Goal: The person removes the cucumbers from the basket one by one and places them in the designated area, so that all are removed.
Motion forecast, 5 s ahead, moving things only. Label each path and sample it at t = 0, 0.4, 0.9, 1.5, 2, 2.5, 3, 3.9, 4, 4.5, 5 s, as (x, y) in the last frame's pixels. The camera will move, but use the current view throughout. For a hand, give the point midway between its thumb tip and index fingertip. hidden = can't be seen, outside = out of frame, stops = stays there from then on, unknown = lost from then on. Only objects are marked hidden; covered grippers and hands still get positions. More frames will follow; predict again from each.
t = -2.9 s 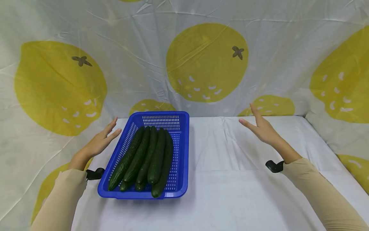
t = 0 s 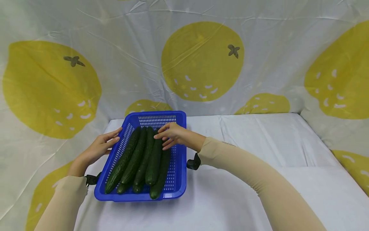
smooth dark green cucumber: (155, 157) (155, 157) (155, 157) (155, 157) (155, 157) (156, 154) (161, 149) (188, 140) (190, 140) (202, 142) (207, 148)
right hand: (152, 135) (149, 140) (148, 144) (147, 144) (148, 144) (149, 139) (154, 134) (181, 125) (184, 125) (196, 129) (201, 135)

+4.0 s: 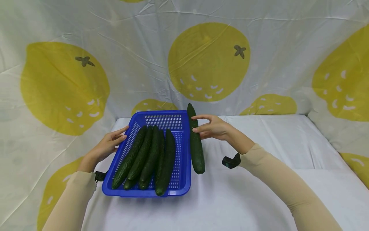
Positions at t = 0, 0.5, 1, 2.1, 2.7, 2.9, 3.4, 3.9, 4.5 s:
smooth dark green cucumber: (195, 139) (207, 142) (211, 147) (211, 154) stops
right hand: (190, 124) (202, 128) (206, 134) (204, 143) (202, 145) (204, 144) (207, 138) (203, 124) (182, 118)

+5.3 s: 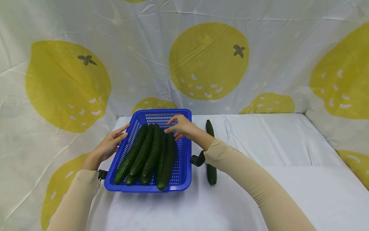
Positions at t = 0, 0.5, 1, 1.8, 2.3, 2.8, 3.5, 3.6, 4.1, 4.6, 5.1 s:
long bumpy curved cucumber: (170, 158) (170, 158) (170, 158) (170, 158) (169, 158) (169, 158) (168, 151) (168, 149) (174, 141) (188, 134) (205, 133)
right hand: (162, 128) (162, 134) (160, 134) (162, 140) (162, 141) (161, 141) (159, 132) (159, 130) (162, 119) (176, 111) (195, 111)

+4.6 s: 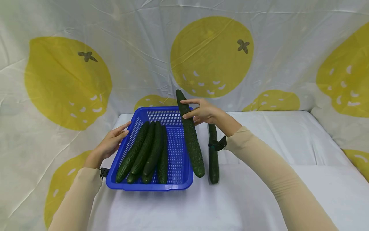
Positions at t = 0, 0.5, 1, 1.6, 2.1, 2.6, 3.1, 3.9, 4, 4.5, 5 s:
long bumpy curved cucumber: (190, 133) (208, 131) (220, 135) (231, 143) (232, 148) (232, 151) (231, 151) (229, 152) stops
right hand: (178, 109) (197, 109) (210, 113) (221, 122) (224, 127) (222, 131) (221, 131) (220, 131) (221, 130) (219, 116) (203, 106)

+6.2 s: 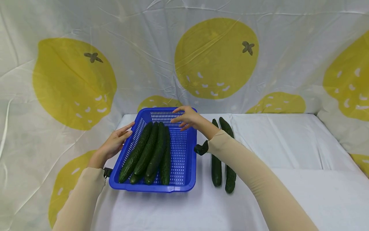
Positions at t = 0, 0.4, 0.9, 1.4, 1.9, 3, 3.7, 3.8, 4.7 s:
tapered dark green cucumber: (160, 150) (160, 150) (160, 150) (160, 150) (160, 150) (161, 149) (162, 149) (162, 149) (164, 141)
right hand: (168, 117) (161, 123) (155, 130) (154, 135) (152, 137) (153, 138) (153, 137) (153, 137) (155, 126)

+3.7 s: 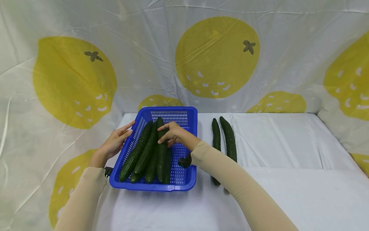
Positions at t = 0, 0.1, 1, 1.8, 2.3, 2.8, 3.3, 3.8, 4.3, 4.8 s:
tapered dark green cucumber: (162, 148) (162, 148) (164, 141) (183, 131) (199, 131) (213, 133) (220, 137) (231, 141) (240, 147) (246, 150)
right hand: (153, 137) (154, 136) (156, 125) (175, 114) (191, 114) (206, 116) (215, 121) (225, 125) (233, 131) (239, 134)

